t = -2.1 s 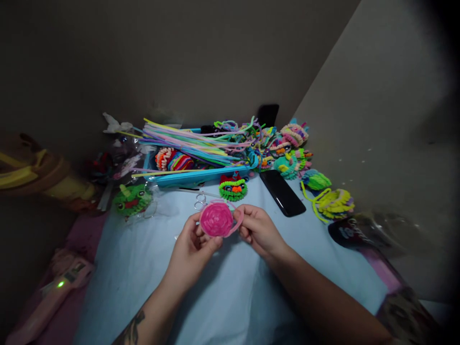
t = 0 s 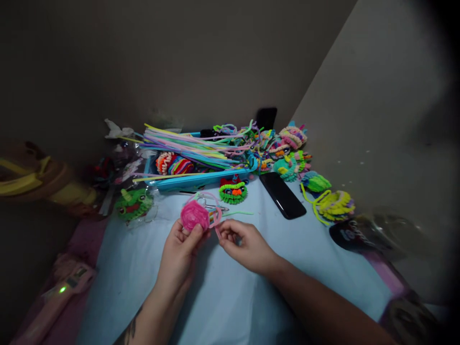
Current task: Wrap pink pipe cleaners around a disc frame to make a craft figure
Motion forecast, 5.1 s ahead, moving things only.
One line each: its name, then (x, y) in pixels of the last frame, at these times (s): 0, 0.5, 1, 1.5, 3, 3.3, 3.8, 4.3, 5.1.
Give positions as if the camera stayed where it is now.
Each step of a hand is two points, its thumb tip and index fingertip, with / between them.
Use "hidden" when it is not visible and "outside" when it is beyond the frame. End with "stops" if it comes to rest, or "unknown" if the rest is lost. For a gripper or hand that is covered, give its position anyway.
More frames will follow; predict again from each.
pink woven pipe cleaner disc: (195, 217) (206, 222) (212, 225) (214, 228) (207, 227) (212, 230) (213, 232) (215, 237) (221, 215)
left hand: (204, 224)/(198, 217) (216, 229)/(212, 222) (221, 234)/(216, 226) (224, 238)/(217, 227) (216, 230)/(209, 222) (219, 238)/(211, 230) (221, 241)/(210, 231) (222, 244)/(211, 230) (215, 234)/(193, 212)
right hand: (223, 240)/(217, 234) (227, 230)/(229, 218) (225, 228)/(226, 222) (228, 225)/(227, 229) (221, 232)/(222, 227) (221, 237)/(227, 237) (226, 233)/(231, 229) (227, 229)/(226, 227) (235, 214)/(234, 217)

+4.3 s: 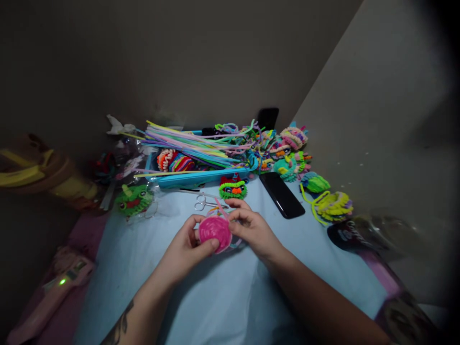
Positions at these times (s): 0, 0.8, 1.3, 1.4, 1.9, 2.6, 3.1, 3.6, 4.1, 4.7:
pink woven pipe cleaner disc: (215, 233) (220, 212) (219, 214) (219, 216) (214, 228) (218, 211) (210, 218) (208, 219) (203, 217) (208, 219)
left hand: (221, 240)/(211, 226) (215, 231)/(193, 209) (209, 226)/(203, 222) (205, 224)/(199, 220) (197, 217)/(198, 227) (211, 225)/(200, 207) (220, 234)/(201, 206) (222, 234)/(206, 219) (216, 230)/(201, 217) (219, 236)/(204, 221)
right hand: (227, 225)/(226, 224) (234, 211)/(233, 214) (232, 215)/(231, 217) (231, 216)/(231, 218) (229, 223)/(232, 226) (232, 212)/(235, 219) (223, 220)/(227, 228) (221, 222)/(226, 231) (228, 223)/(227, 217) (224, 225)/(221, 226)

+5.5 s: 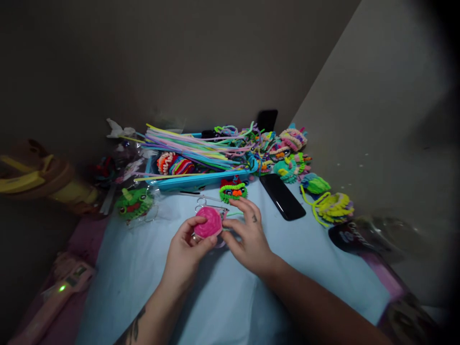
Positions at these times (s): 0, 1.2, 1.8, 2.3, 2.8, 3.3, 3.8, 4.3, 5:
pink woven pipe cleaner disc: (208, 222) (211, 224) (211, 223) (213, 224) (214, 226) (220, 231) (220, 232) (218, 216) (216, 220)
left hand: (219, 237)/(206, 221) (220, 235)/(208, 222) (220, 237)/(209, 224) (221, 238)/(210, 225) (222, 241)/(211, 226) (224, 248)/(215, 231) (222, 245)/(214, 227) (218, 231)/(204, 207) (220, 233)/(207, 213)
right hand: (227, 231)/(221, 228) (219, 235)/(221, 233) (224, 230)/(225, 231) (227, 226)/(229, 222) (230, 225)/(232, 231) (235, 221)/(236, 224) (232, 220)/(232, 230) (232, 220)/(231, 225) (232, 226)/(238, 226)

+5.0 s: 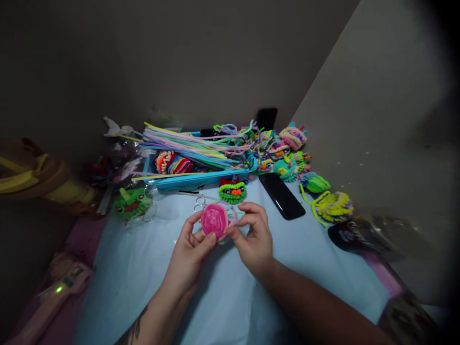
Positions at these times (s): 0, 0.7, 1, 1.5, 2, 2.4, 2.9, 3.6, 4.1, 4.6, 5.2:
right hand: (230, 226)/(237, 226) (225, 230)/(223, 228) (227, 226)/(225, 230) (222, 231)/(223, 230) (225, 229)/(227, 234) (227, 227)/(226, 231) (223, 230)/(223, 231) stops

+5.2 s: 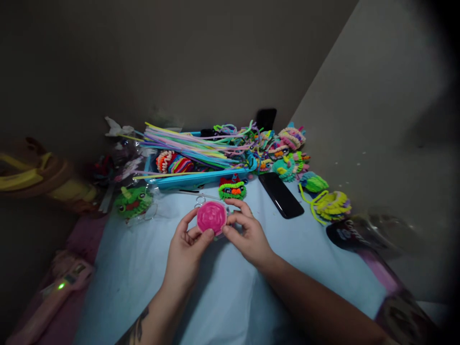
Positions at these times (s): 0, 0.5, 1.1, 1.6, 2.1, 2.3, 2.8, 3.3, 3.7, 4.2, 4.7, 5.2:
pink woven pipe cleaner disc: (211, 218) (212, 219) (212, 218) (210, 218) (211, 218) (213, 219) (216, 221) (211, 218) (214, 220) (196, 212) (191, 213) (189, 213)
left hand: (215, 229)/(199, 209) (216, 229)/(200, 210) (215, 229)/(201, 210) (213, 227)/(201, 209) (216, 228)/(202, 209) (218, 230)/(203, 210) (219, 232)/(204, 210) (214, 228)/(200, 209) (218, 230)/(203, 210) (198, 219)/(191, 207) (190, 218)/(188, 207) (186, 217)/(185, 206)
right hand: (223, 227)/(224, 230) (223, 228)/(223, 230) (223, 225)/(224, 234) (219, 235)/(221, 233) (218, 234)/(226, 231) (221, 237)/(229, 234) (225, 236)/(233, 238) (228, 225)/(228, 225) (228, 220)/(230, 226) (231, 187)/(232, 187) (163, 139)/(161, 142) (161, 149)/(160, 150)

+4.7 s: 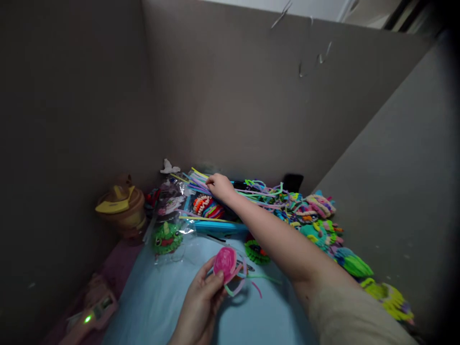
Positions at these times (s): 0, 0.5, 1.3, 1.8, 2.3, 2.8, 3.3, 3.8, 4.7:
pink woven pipe cleaner disc: (226, 265) (222, 263) (214, 254) (227, 259) (234, 269) (236, 269) (232, 271) (231, 275) (230, 285)
light pink pipe cleaner: hidden hidden (277, 101) (286, 249) (281, 257) (281, 259) (278, 262) (279, 261) (275, 258)
left hand: (228, 271)/(220, 256) (223, 268)/(217, 254) (214, 265)/(206, 248) (232, 276)/(218, 248) (241, 282)/(225, 254) (233, 279)/(226, 262) (241, 289)/(247, 282) (240, 286)/(236, 265) (235, 280)/(222, 256)
right hand: (209, 184)/(205, 185) (203, 191)/(201, 190) (222, 130)/(198, 138) (247, 264)/(242, 265) (249, 280)/(249, 287) (252, 276)/(252, 283) (247, 282)/(246, 288) (249, 280)/(247, 286) (249, 287)/(252, 290)

